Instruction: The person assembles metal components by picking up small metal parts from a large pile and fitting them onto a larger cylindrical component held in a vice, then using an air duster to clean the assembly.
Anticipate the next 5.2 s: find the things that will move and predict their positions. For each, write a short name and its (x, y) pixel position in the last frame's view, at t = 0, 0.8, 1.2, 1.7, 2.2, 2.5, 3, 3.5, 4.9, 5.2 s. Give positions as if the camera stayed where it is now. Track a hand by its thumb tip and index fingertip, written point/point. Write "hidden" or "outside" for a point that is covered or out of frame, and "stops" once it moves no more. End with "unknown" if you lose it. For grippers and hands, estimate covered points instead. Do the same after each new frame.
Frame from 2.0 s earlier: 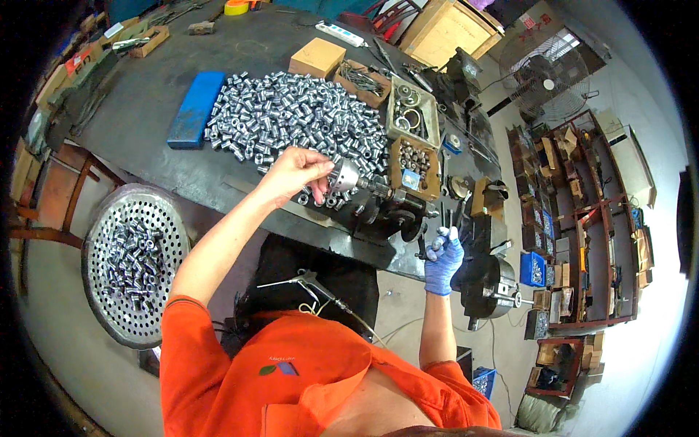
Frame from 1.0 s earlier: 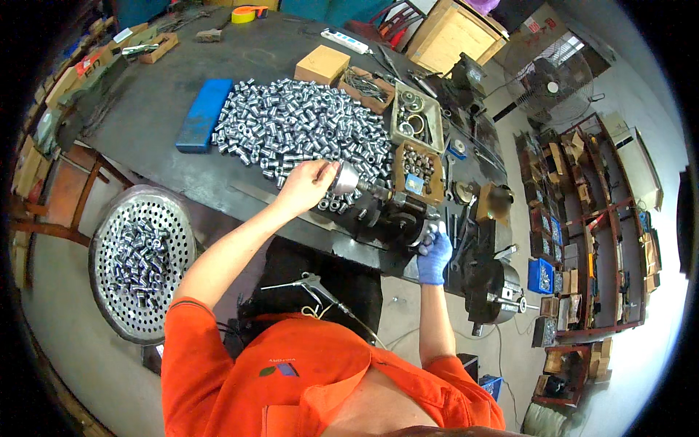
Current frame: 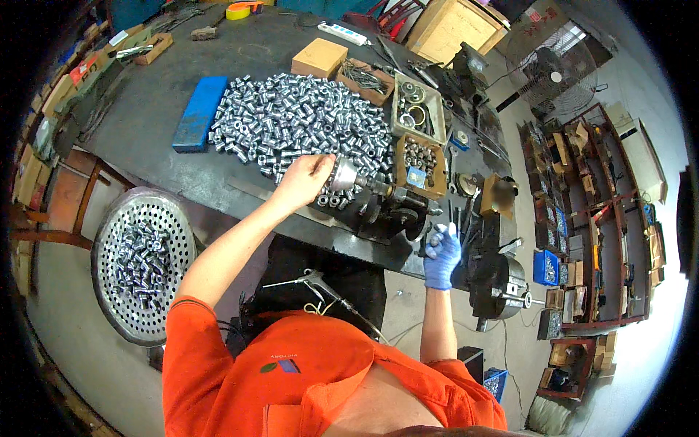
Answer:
small silver metal sleeve: hidden hidden hidden (264, 171) (265, 168) (327, 170) (333, 171) hidden (331, 173) (256, 183)
black hand crank: (427, 252) (430, 254) (426, 226) (428, 229) (425, 233) (426, 234) (430, 255) (439, 209) (424, 239) (448, 207)
left hand: (332, 159)/(326, 176) (300, 157)/(294, 180) (141, 227)/(143, 237) (256, 180)/(255, 173) (274, 174)/(271, 163) (325, 168)/(329, 166) (329, 173)/(335, 165) (335, 158)/(321, 181) (334, 158)/(333, 177) (250, 174)/(252, 191)
right hand: (456, 224)/(443, 226) (463, 232)/(450, 231) (447, 208)/(438, 211) (446, 213)/(437, 216) (450, 217)/(438, 218) (452, 217)/(437, 216) (462, 232)/(449, 231) (468, 177)/(457, 179) (456, 220)/(443, 218) (476, 179)/(465, 179)

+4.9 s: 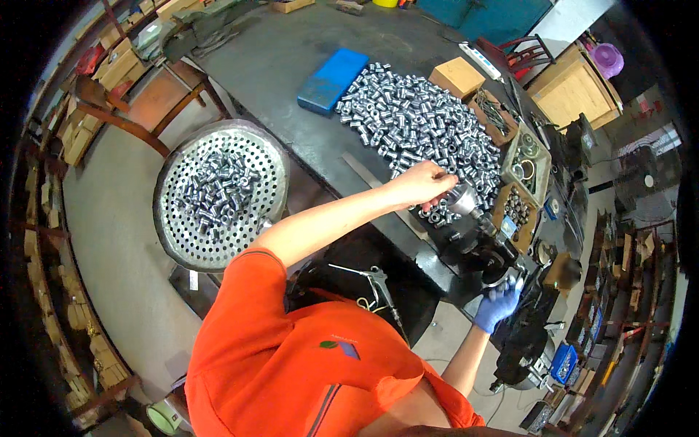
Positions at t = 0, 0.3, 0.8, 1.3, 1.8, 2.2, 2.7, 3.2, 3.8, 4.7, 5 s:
small silver metal sleeve: (448, 192) (374, 170) hidden hidden hidden hidden hidden hidden hidden hidden hidden
small silver metal sleeve: hidden hidden hidden (396, 172) (412, 168) (449, 188) (451, 188) hidden hidden (407, 172) hidden
black hand crank: (490, 286) (524, 266) (492, 283) (495, 283) (496, 282) (494, 284) (508, 299) (506, 267) (494, 285) (511, 263) (525, 267)
left hand: (457, 180)/(447, 196) (372, 158)/(366, 174) (229, 158)/(222, 151) (394, 175)/(393, 171) (416, 180)/(415, 180) (449, 188)/(453, 185) (450, 186)/(454, 182) (458, 183)/(443, 187) (458, 181)/(439, 197) (408, 162)/(398, 176) (248, 161)/(241, 170)
right hand: (524, 282)/(515, 275) (557, 252)/(548, 248) (517, 277)/(511, 275) (517, 274)/(509, 271) (517, 275)/(510, 272) (518, 277)/(510, 276) (550, 291)/(538, 283) (526, 258)/(517, 258) (521, 276)/(511, 273) (529, 253)/(521, 254) (561, 265)/(553, 259)

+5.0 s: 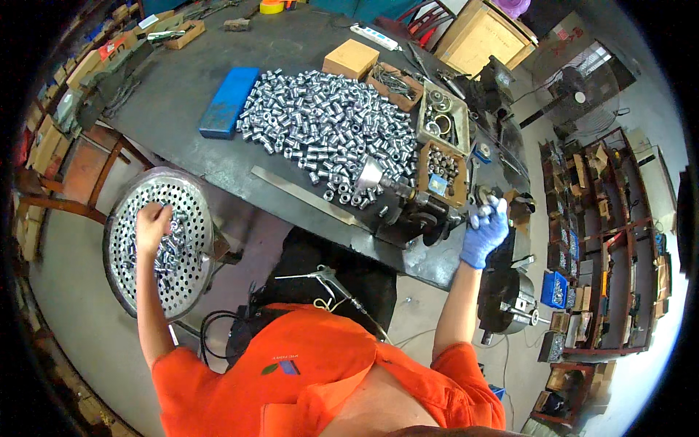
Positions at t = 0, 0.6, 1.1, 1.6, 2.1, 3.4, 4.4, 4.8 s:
small silver metal sleeve: hidden (324, 173) (347, 168) (359, 167) hidden hidden (256, 178) hidden
black hand crank: (466, 217) (439, 248) (440, 249) (439, 258) (463, 219) (450, 218) (445, 253) (445, 253)
left hand: (170, 205)/(168, 216) (322, 183)/(318, 175) (340, 169)/(343, 169) (355, 170)/(360, 161) (360, 156)/(353, 175) (363, 156)/(353, 179) (250, 169)/(250, 183) (139, 227)/(137, 230)
right hand: (504, 203)/(494, 200) (467, 232)/(457, 233) (468, 235)/(457, 235) (473, 242)/(462, 241) (495, 188)/(486, 188) (467, 204)/(458, 204) (463, 244)/(473, 229) (465, 407)/(502, 339)

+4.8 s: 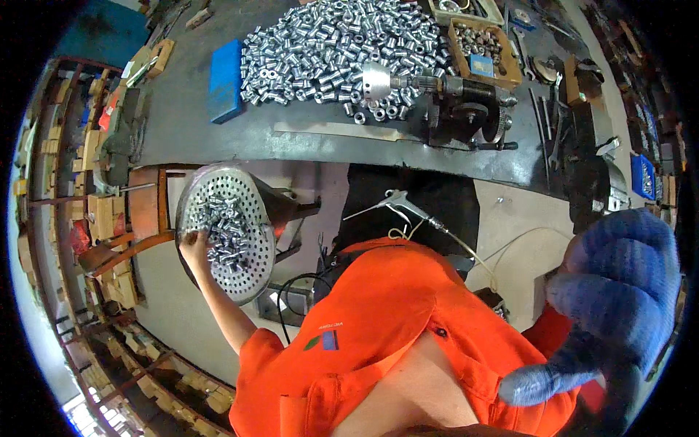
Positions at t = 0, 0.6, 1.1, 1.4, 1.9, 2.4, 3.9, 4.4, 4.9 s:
small silver metal sleeve: hidden hidden (352, 100) (350, 107) (361, 80) (368, 79) (369, 79) (361, 77) hidden
black hand crank: (506, 146) (506, 146) (506, 146) (506, 146) (504, 143) (507, 156) (519, 157) (514, 97) (519, 158)
silver drill chuck: (377, 81) (377, 81) (377, 81) (377, 81) (377, 81) (373, 79) (357, 81) (382, 80) (362, 79)
left hand: (201, 230)/(202, 233) (199, 212)/(196, 209) (348, 106)/(345, 103) (350, 118)/(344, 113) (356, 83)/(360, 72) (366, 81)/(370, 74) (368, 71)/(374, 76) (369, 68)/(369, 71) (358, 64)/(365, 76)
right hand: (517, 400)/(572, 328) (502, 367)/(543, 295) (521, 218)/(518, 181) (533, 179)/(529, 157) (539, 119)/(523, 117) (545, 124)/(530, 121) (563, 123)/(542, 119) (536, 57)/(525, 61) (560, 126)/(540, 123)

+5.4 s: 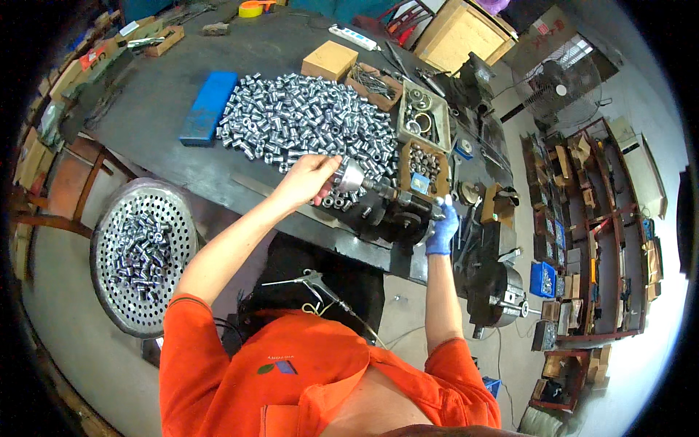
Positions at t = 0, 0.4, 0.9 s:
black hand crank: (434, 216) (447, 244) (447, 211)
left hand: (339, 157)/(332, 182) (339, 160)/(332, 188) (237, 189)/(236, 208)
right hand: (452, 200)/(441, 201) (487, 227)/(473, 220) (473, 184)/(462, 184)

